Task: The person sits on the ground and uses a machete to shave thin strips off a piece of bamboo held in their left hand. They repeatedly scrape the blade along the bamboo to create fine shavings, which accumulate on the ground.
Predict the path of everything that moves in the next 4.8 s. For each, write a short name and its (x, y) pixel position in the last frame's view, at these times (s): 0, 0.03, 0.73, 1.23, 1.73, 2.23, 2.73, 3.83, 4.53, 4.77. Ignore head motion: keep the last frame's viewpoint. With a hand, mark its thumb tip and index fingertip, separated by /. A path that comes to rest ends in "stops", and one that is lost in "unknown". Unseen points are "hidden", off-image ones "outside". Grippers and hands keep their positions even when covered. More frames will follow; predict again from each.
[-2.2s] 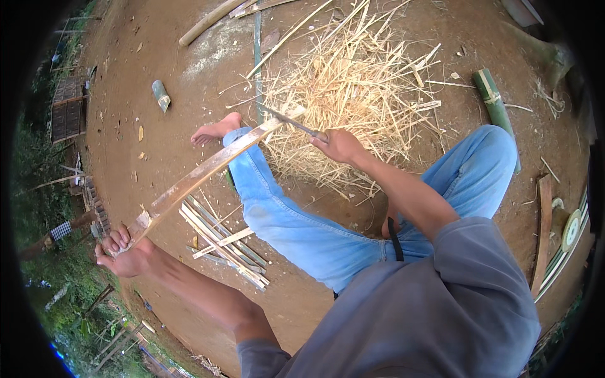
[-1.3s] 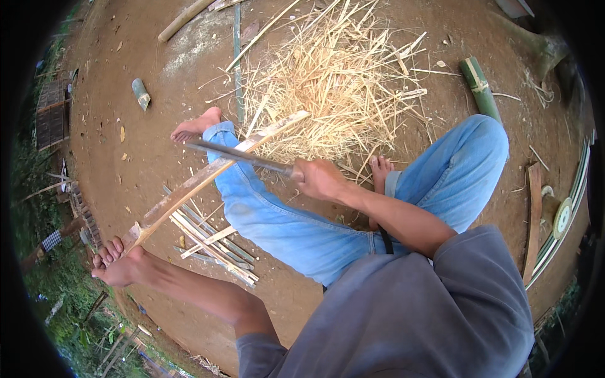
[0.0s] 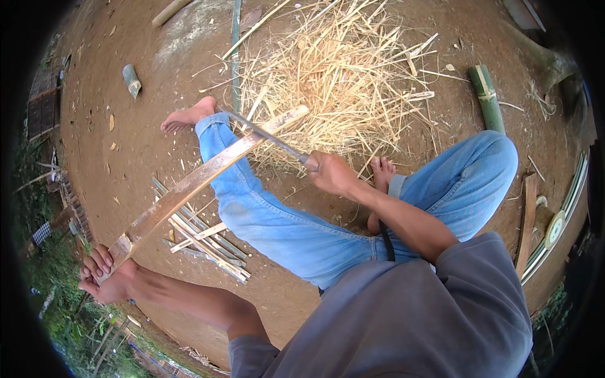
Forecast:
long bamboo strip: (199, 179) (200, 180) (207, 184) (205, 177) (189, 175) (185, 165) (183, 173) (202, 182) (189, 185) (195, 186)
machete with wooden handle: (277, 143) (261, 151) (254, 177) (295, 128) (300, 121) (288, 132) (283, 122) (280, 134) (241, 165) (262, 146)
left hand: (77, 282)/(90, 273) (79, 288)/(92, 278) (90, 308)/(102, 293) (84, 297)/(95, 284) (79, 297)/(87, 286) (76, 271)/(84, 260) (77, 277)/(91, 268) (100, 316)/(113, 305) (90, 297)/(100, 287) (94, 302)/(106, 294)
right hand: (312, 169)/(318, 169) (306, 176)/(311, 174) (311, 178)/(312, 175) (323, 159)/(326, 155) (324, 147)/(326, 147) (323, 148)/(326, 148) (306, 147)/(310, 148) (314, 151)/(320, 153) (299, 170)/(297, 166) (306, 169)/(305, 164)

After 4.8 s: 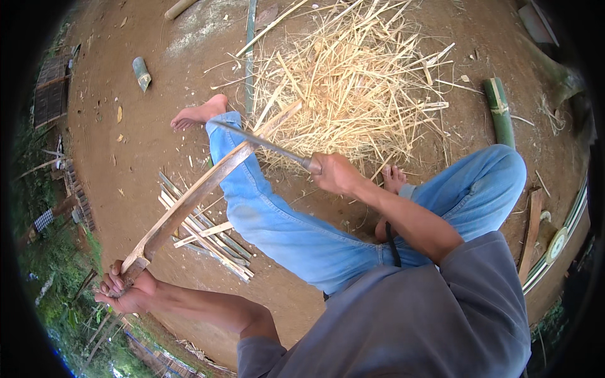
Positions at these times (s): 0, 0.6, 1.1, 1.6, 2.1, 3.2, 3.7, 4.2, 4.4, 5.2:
long bamboo strip: (204, 185) (202, 184) (212, 187) (208, 184) (209, 182) (205, 181) (206, 179) (207, 179) (207, 178) (198, 172)
machete with wooden handle: (274, 148) (321, 119) (279, 154) (325, 117) (279, 148) (313, 123) (296, 127) (309, 119) (301, 128) (300, 128)
left hand: (96, 298)/(109, 292) (93, 287)/(111, 286) (99, 301)/(124, 302) (93, 290)/(115, 293) (101, 292)/(114, 289) (106, 292)/(115, 279) (107, 294)/(117, 282) (104, 291)/(115, 281) (104, 291)/(115, 280) (95, 284)/(106, 268)
right hand: (318, 174)/(316, 168) (341, 146)/(346, 154) (327, 172)/(327, 170) (346, 150)/(347, 148) (322, 172)/(324, 169) (334, 155)/(337, 155) (320, 156)/(322, 155) (334, 145)/(336, 142) (337, 149)/(338, 144) (331, 154)/(334, 152)

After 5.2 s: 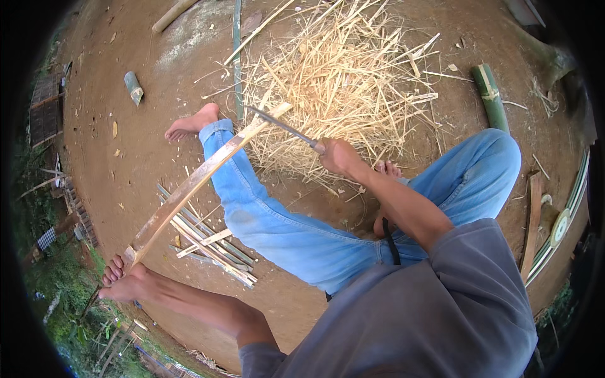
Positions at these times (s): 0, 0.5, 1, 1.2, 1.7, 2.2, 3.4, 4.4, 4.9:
long bamboo strip: (194, 181) (188, 176) (186, 171) (184, 168) (182, 165) (181, 172) (187, 170) (188, 172) (193, 172)
machete with wooden handle: (291, 130) (312, 116) (286, 133) (317, 113) (267, 131) (302, 118) (308, 114) (277, 134) (290, 129)
left hand: (99, 296)/(110, 280) (92, 287)/(104, 268) (93, 275)/(98, 266) (92, 269)/(96, 262) (91, 269)/(94, 261) (93, 269)/(95, 261) (93, 276)/(106, 272) (97, 300)/(102, 273) (85, 291)/(101, 276)
right hand: (323, 154)/(326, 152) (332, 139)/(338, 146) (324, 155)/(325, 152) (338, 136)/(342, 139) (309, 163)/(309, 160) (326, 141)/(329, 141) (329, 136)/(332, 139) (323, 155)/(324, 153) (319, 153)/(324, 159)

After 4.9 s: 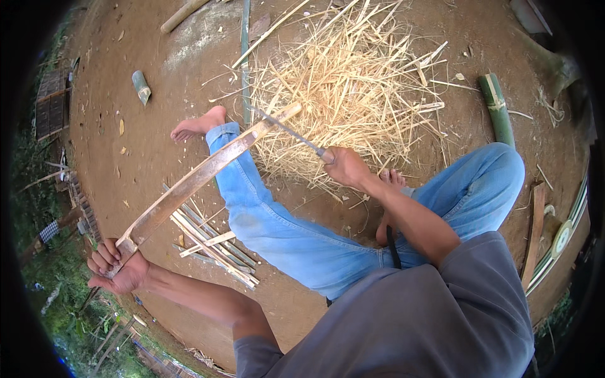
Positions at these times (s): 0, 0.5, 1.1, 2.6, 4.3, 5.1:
long bamboo strip: (199, 176) (205, 174) (215, 183) (216, 178) (134, 251) (304, 149)
machete with wooden handle: (296, 135) (326, 127) (315, 139) (301, 136) (346, 117) (346, 117)
left hand: (89, 287)/(105, 274) (98, 297)/(110, 279) (112, 317)/(123, 295) (104, 300)/(125, 296) unknown
right hand: (325, 160)/(329, 166) (346, 155)/(349, 157) (348, 164)/(350, 161) (335, 164)/(337, 161) (298, 192)/(300, 171) (325, 176)/(308, 189)

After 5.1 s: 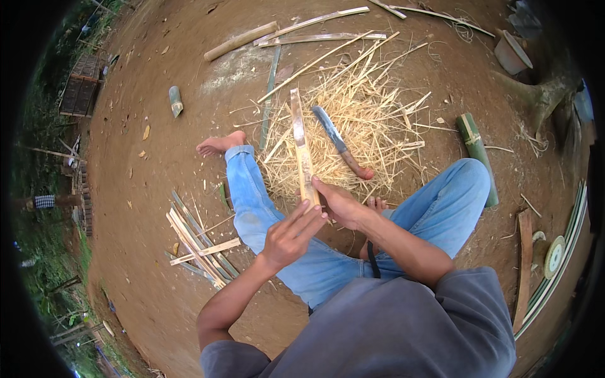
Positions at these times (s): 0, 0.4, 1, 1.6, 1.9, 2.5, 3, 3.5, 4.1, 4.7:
long bamboo strip: (302, 151) (212, 105) (188, 95) (208, 134) (207, 142) (208, 143) (210, 131) (204, 129) (206, 130) (206, 144)
machete with wooden handle: (339, 144) (336, 132) (333, 132) (218, 149) (229, 150) (239, 151) (287, 141) (292, 148) (316, 143) (224, 168)
left hand: (309, 224)/(320, 213) (127, 105)/(125, 95) (110, 91)/(106, 79) (138, 136)/(131, 119) (137, 154)/(128, 137) (132, 159)/(122, 143) (124, 145)/(114, 133) (115, 132)/(107, 123) (119, 139)/(113, 130) (122, 164)/(120, 155)
right hand: (315, 176)/(302, 191) (343, 148)/(345, 149) (338, 153)/(348, 152) (261, 191)/(272, 184) (265, 189)/(283, 194) (269, 183)/(286, 191) (296, 160)/(309, 170) (308, 164)/(320, 171) (324, 160)/(332, 170) (263, 185)/(279, 191)

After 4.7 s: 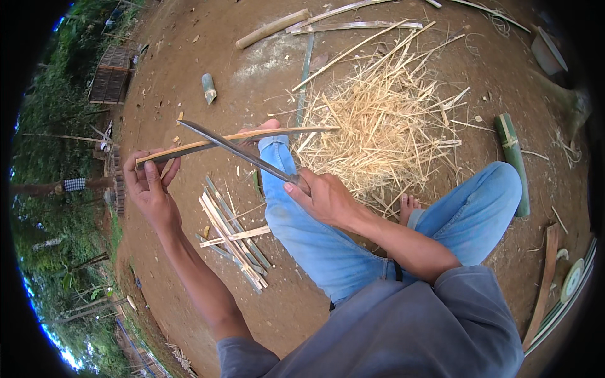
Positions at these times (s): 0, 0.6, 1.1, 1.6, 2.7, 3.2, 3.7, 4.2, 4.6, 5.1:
long bamboo strip: (234, 138) (240, 143) (242, 155) (249, 167) (261, 171) (264, 180) (263, 182) (262, 177) (260, 174) (252, 163)
machete with wooden handle: (253, 161) (322, 152) (263, 175) (256, 194) (284, 178) (279, 194) (281, 200) (312, 168) (315, 166) (325, 156)
left hand: (147, 160)/(146, 150) (145, 177)/(145, 168) (155, 197)/(152, 193) (169, 216)/(164, 217) (187, 235)/(178, 242) (198, 251)/(191, 261) (193, 253)/(184, 260) (188, 248)/(182, 254) (178, 241)/(171, 243) (158, 216)/(153, 213)
right hand: (293, 180)/(310, 185) (340, 172)/(350, 181) (301, 199)/(317, 195) (299, 210)/(315, 204) (310, 216)/(325, 207) (333, 222)/(333, 214) (337, 224)/(338, 217) (346, 201)/(349, 200) (346, 195)/(350, 195) (350, 177)/(353, 175)

